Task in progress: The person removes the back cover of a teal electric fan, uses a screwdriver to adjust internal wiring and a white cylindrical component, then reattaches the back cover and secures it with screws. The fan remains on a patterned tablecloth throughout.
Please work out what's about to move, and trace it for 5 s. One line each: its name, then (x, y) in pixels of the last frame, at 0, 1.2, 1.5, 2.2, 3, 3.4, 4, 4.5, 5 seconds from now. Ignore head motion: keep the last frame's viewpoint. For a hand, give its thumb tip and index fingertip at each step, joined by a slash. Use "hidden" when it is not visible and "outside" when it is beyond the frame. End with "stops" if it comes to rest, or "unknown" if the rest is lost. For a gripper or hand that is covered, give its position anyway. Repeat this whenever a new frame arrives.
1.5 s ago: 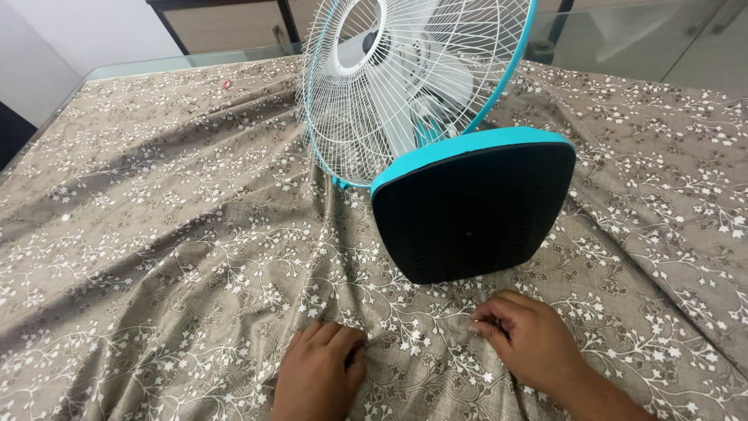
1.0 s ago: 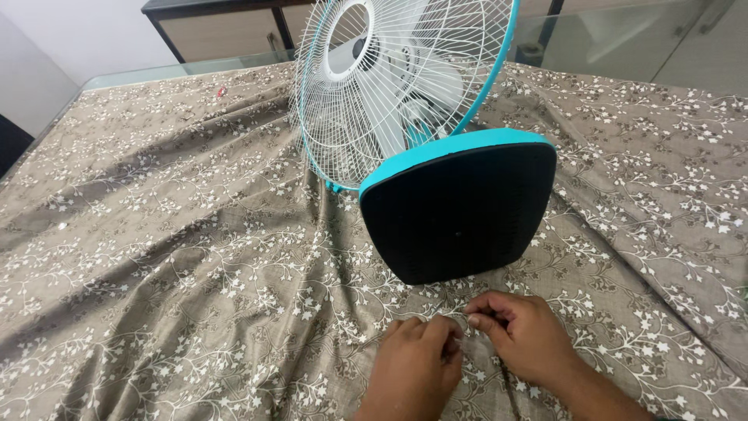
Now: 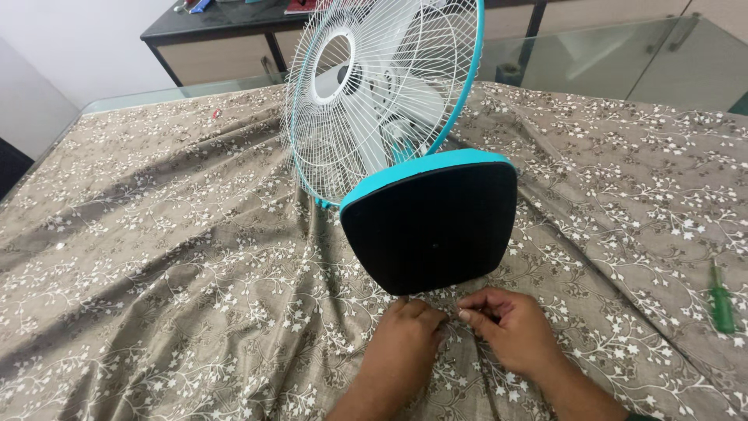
teal electric fan: (404, 150) (400, 127) (403, 129) (402, 129) (395, 140) (395, 140) (385, 139) (389, 144) (392, 142)
small silver screw: (458, 309) (504, 164) (501, 166) (496, 171) stops
small silver screw: hidden hidden hidden hidden hidden (418, 306) (350, 212) (359, 210) (360, 211)
left hand: (443, 337)/(442, 325) (478, 189)/(460, 138) (479, 184)/(459, 139) (479, 189)/(459, 141) (333, 227)/(314, 212) (328, 223)/(321, 196) (343, 221)/(340, 183) (351, 222)/(352, 190) (360, 215)/(344, 176)
right hand: (463, 317)/(460, 309) (501, 176)/(514, 160) (498, 175)/(497, 153) (583, 226)/(594, 218) (457, 339)/(432, 321) (420, 309)/(419, 301) (350, 216)/(361, 212) (365, 209)/(397, 203) (391, 242)/(407, 229)

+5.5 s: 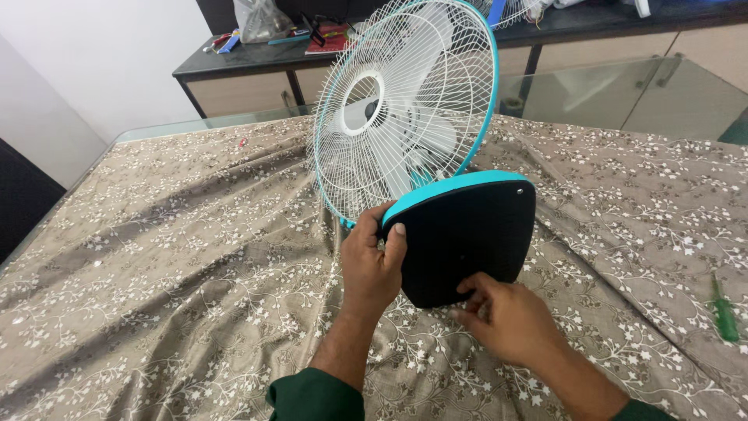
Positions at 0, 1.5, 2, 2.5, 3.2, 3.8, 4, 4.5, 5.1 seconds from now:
teal electric fan: (423, 166) (421, 171) (424, 172) (424, 177) (426, 180) (428, 184) (428, 186) (426, 184) (426, 172)
small silver screw: hidden (502, 318) (514, 287) (512, 288) (513, 286) (517, 290) (517, 290) (515, 289) (510, 282)
left hand: (398, 223)/(394, 205) (428, 301)/(414, 273) (433, 297)/(416, 275) (434, 299)/(418, 277) (435, 293)/(422, 282) (435, 290)/(423, 283) (436, 289)/(426, 284) (436, 293)/(424, 284) (436, 297)/(416, 277)
right hand: (457, 317)/(464, 290) (504, 323)/(506, 325) (518, 294)/(519, 292) (518, 294)/(518, 289) (513, 293)/(506, 269) (521, 295)/(515, 283) (523, 294)/(515, 279) (528, 293)/(515, 270) (583, 266)/(592, 256)

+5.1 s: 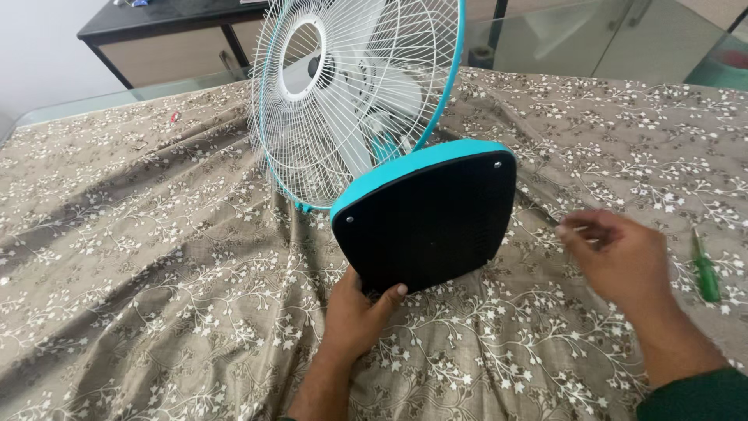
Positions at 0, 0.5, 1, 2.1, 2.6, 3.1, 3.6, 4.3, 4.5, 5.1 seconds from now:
green screwdriver: (704, 267) (696, 248) (520, 313) (513, 305) (515, 303) (514, 308) (504, 293) stops
left hand: (404, 289)/(382, 266) (404, 283)/(382, 260) (410, 281)/(390, 259) (412, 288)/(395, 268) stops
right hand: (562, 239)/(572, 225) (694, 257)/(708, 261) (513, 318)/(513, 288) (508, 287)/(501, 285) (507, 281)/(500, 288) (505, 284)/(496, 293) (504, 297)/(509, 291) (499, 291)/(503, 278) (500, 288)/(501, 285) (493, 288)/(501, 292)

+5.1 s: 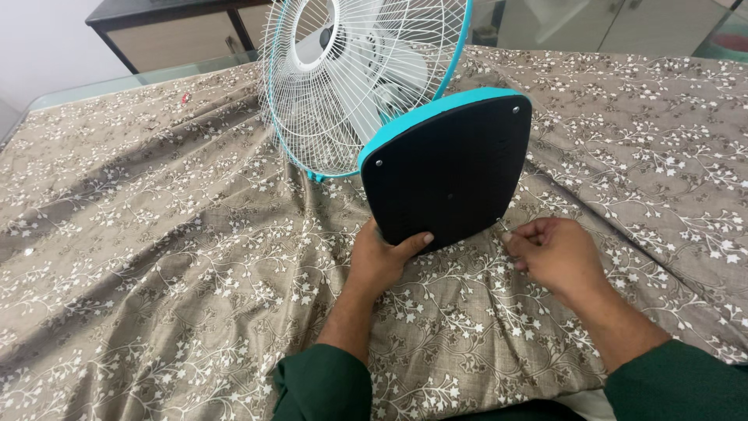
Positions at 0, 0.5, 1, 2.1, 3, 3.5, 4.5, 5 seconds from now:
green screwdriver: (515, 241) (523, 260) (495, 277) (424, 263) (457, 271) (444, 284) (433, 279) (438, 286)
left hand: (430, 239)/(412, 221) (433, 239)/(417, 219) (417, 226)/(404, 207) (396, 261)/(393, 221) stops
right hand: (504, 240)/(511, 244) (511, 232)/(500, 240) (467, 291)/(476, 282) (410, 264)/(416, 254) (445, 276)/(435, 270) (443, 296)/(436, 274) (429, 276)/(425, 272) (430, 273)/(425, 281)

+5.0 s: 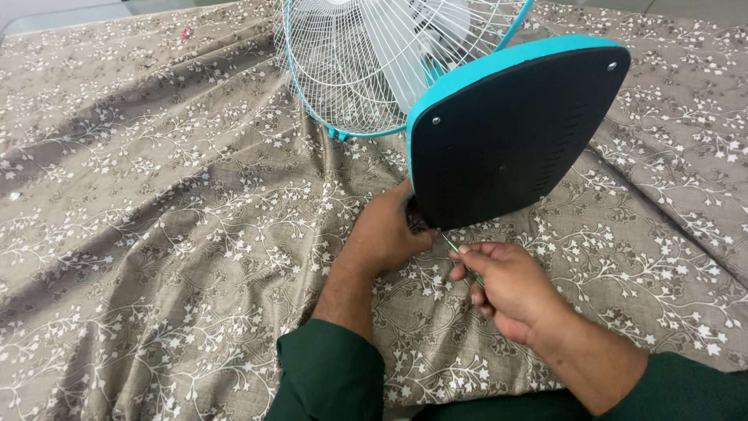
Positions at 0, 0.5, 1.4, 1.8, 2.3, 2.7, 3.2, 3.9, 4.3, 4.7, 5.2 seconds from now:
green screwdriver: (470, 267) (471, 272) (462, 278) (466, 281) (463, 278) (463, 281) (466, 276) (416, 274) (401, 305) (262, 259) (215, 291)
left hand: (432, 240)/(426, 187) (433, 237)/(429, 188) (433, 238)/(427, 190) (431, 239)/(427, 187) (433, 239)/(425, 186) (434, 241)/(426, 189) (423, 238)/(425, 186) (384, 247)/(397, 255) (376, 334)/(390, 321) (243, 299)/(253, 297) (217, 291)/(177, 281)
right hand: (463, 253)/(454, 260) (460, 253)/(453, 260) (459, 252)/(441, 268) (453, 255)/(446, 266) (448, 245)/(444, 260) (451, 247)/(444, 261) (459, 244)/(450, 261) (430, 308)/(421, 283) (415, 334)/(402, 318) (417, 309)/(410, 230) (465, 263)/(468, 251)

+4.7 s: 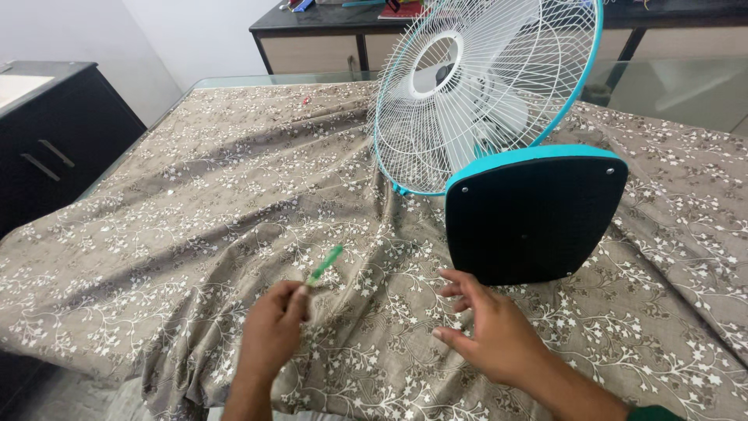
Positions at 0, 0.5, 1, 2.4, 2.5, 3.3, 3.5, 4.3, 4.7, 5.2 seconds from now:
teal electric fan: (491, 145) (491, 145) (491, 145) (497, 131) (497, 132) (524, 146) (535, 147) (539, 146) (538, 135) (537, 132)
green screwdriver: (319, 271) (277, 289) (277, 289) (277, 289) (277, 289) (277, 289) (277, 289) (277, 289) hidden hidden
left hand: (302, 293)/(308, 294) (285, 282)/(260, 268) (385, 195)/(395, 210) (399, 153)/(413, 152) (404, 156)/(416, 151) (439, 193)/(416, 182) (470, 219)/(448, 212) (442, 246)/(445, 256) (335, 157)/(323, 164) (343, 133)/(354, 134)
right hand: (433, 332)/(441, 269) (481, 307)/(487, 299) (574, 270)/(640, 255) (686, 242)/(630, 233) (686, 241)/(628, 228) outside/(698, 191) outside/(703, 169) outside/(740, 183) (611, 231)/(716, 202) (631, 206)/(678, 201)

